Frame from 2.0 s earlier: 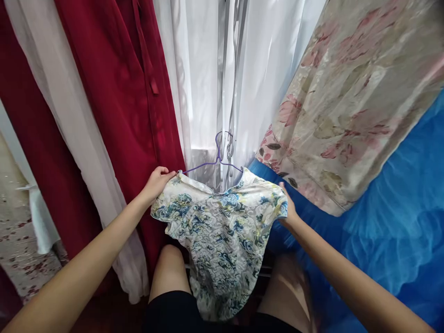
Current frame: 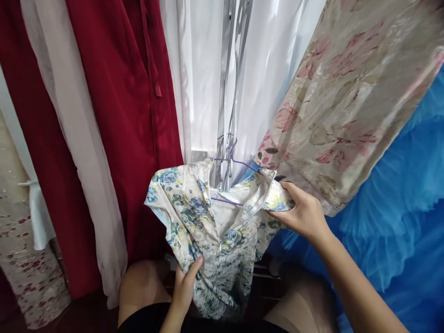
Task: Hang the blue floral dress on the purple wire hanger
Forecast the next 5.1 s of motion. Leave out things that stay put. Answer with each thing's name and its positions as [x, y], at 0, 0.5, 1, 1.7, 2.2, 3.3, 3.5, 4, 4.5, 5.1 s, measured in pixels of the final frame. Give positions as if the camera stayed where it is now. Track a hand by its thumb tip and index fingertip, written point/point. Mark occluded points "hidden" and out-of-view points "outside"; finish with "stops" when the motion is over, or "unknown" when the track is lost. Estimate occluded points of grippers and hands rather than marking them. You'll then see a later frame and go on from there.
blue floral dress: [219, 236] [223, 240] [228, 243] [224, 227] [228, 231] [228, 233] [235, 238] [278, 285] [266, 298] [214, 234]
purple wire hanger: [230, 165] [237, 172] stops
left hand: [200, 256]/[194, 246] [224, 289]/[222, 274] [197, 271]/[187, 260] [232, 268]/[228, 275] [235, 251]/[236, 247] [182, 224]/[181, 220] [192, 224]/[194, 222] [256, 258]/[252, 261] [220, 295]/[210, 289] [193, 189]/[190, 193]
right hand: [267, 203]/[275, 183] [238, 259]/[240, 278] [250, 259]/[255, 283] [234, 198]/[231, 208] [244, 179]/[239, 187] [235, 237]/[232, 249] [254, 241]/[252, 244] [238, 273]/[234, 271] [315, 329]/[288, 291] [243, 194]/[244, 202]

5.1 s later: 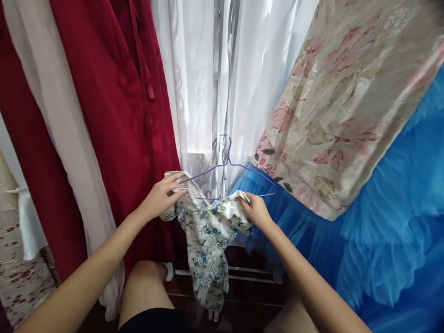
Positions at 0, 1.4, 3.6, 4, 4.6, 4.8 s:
blue floral dress: [208, 239] [219, 246] hidden [212, 247] [204, 249] [207, 247]
left hand: [187, 192]/[184, 196] [168, 188]/[169, 187] unknown
right hand: [240, 196]/[241, 205] [275, 197]/[263, 204] unknown

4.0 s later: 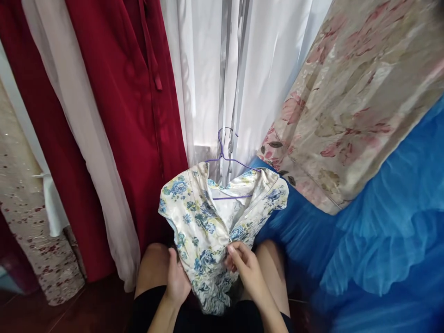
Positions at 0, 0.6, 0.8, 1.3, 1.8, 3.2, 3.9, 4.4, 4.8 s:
blue floral dress: [215, 233] [207, 234] [210, 233] [214, 237] [223, 229] [208, 221] [223, 243] [227, 297] [254, 283]
left hand: [194, 247]/[203, 235] [199, 265]/[200, 245] [206, 269]/[206, 247] [199, 252]/[183, 239] [227, 249]/[228, 255] [188, 160]/[190, 165] [189, 217]/[191, 219] [235, 271]/[240, 262] [199, 275]/[189, 274]
right hand: [231, 247]/[228, 256] [220, 237]/[224, 248] [225, 238]/[227, 246] [232, 250]/[232, 261] [230, 221]/[232, 233] [218, 200]/[222, 207] [233, 251]/[236, 256] [245, 267]/[244, 267] [280, 260]/[276, 251]

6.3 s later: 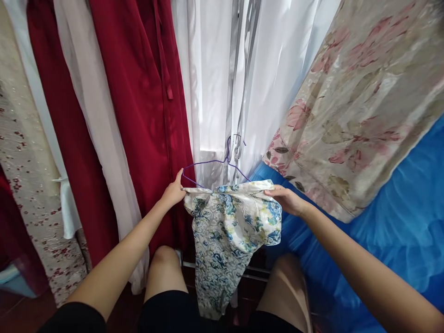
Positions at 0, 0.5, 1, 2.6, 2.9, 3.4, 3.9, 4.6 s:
blue floral dress: [225, 236] [226, 235] [230, 231] [223, 221] [225, 235] [227, 237] [226, 233] [231, 235]
purple wire hanger: [225, 168] [227, 168] [227, 167] [261, 157] [237, 166] [242, 172] stops
left hand: [184, 191]/[184, 171] [178, 187]/[183, 185] [200, 160]/[197, 159] [181, 191]/[205, 193] [204, 226]/[202, 216] [215, 255]/[210, 240] [218, 257]/[212, 240] [223, 257]/[210, 247]
right hand: [265, 193]/[255, 192] [265, 183]/[258, 187] [270, 190]/[268, 198] [282, 198]/[294, 188] [282, 203]/[287, 184] [247, 251]/[244, 257] [238, 227]/[240, 240] [242, 252]/[247, 267]

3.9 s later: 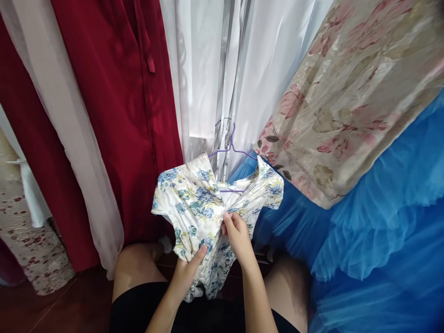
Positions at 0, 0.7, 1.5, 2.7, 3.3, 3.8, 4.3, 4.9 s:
blue floral dress: [212, 220] [216, 222] [223, 215] [234, 223] [229, 273] [235, 261] [214, 220] [216, 217]
left hand: [203, 243]/[197, 227] [207, 243]/[195, 234] [227, 252]/[233, 253] [198, 204]/[196, 208] [239, 230]/[242, 220] [195, 259]/[192, 262] [175, 180]/[175, 179] [201, 161]/[203, 158]
right hand: [224, 214]/[226, 227] [226, 238]/[231, 252] [237, 161]/[234, 167] [265, 223]/[266, 228] [245, 236]/[224, 233] [271, 259]/[254, 247] [249, 188]/[241, 176] [260, 191]/[259, 177]

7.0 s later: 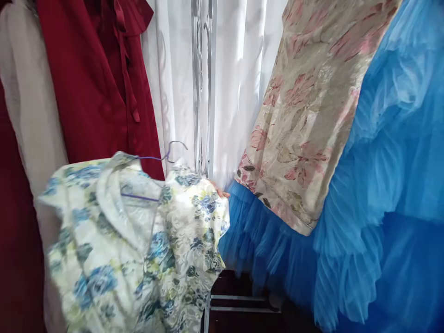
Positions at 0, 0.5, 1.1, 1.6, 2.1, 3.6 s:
blue floral dress: hidden hidden [184, 259] [191, 264] [192, 268] [191, 250]

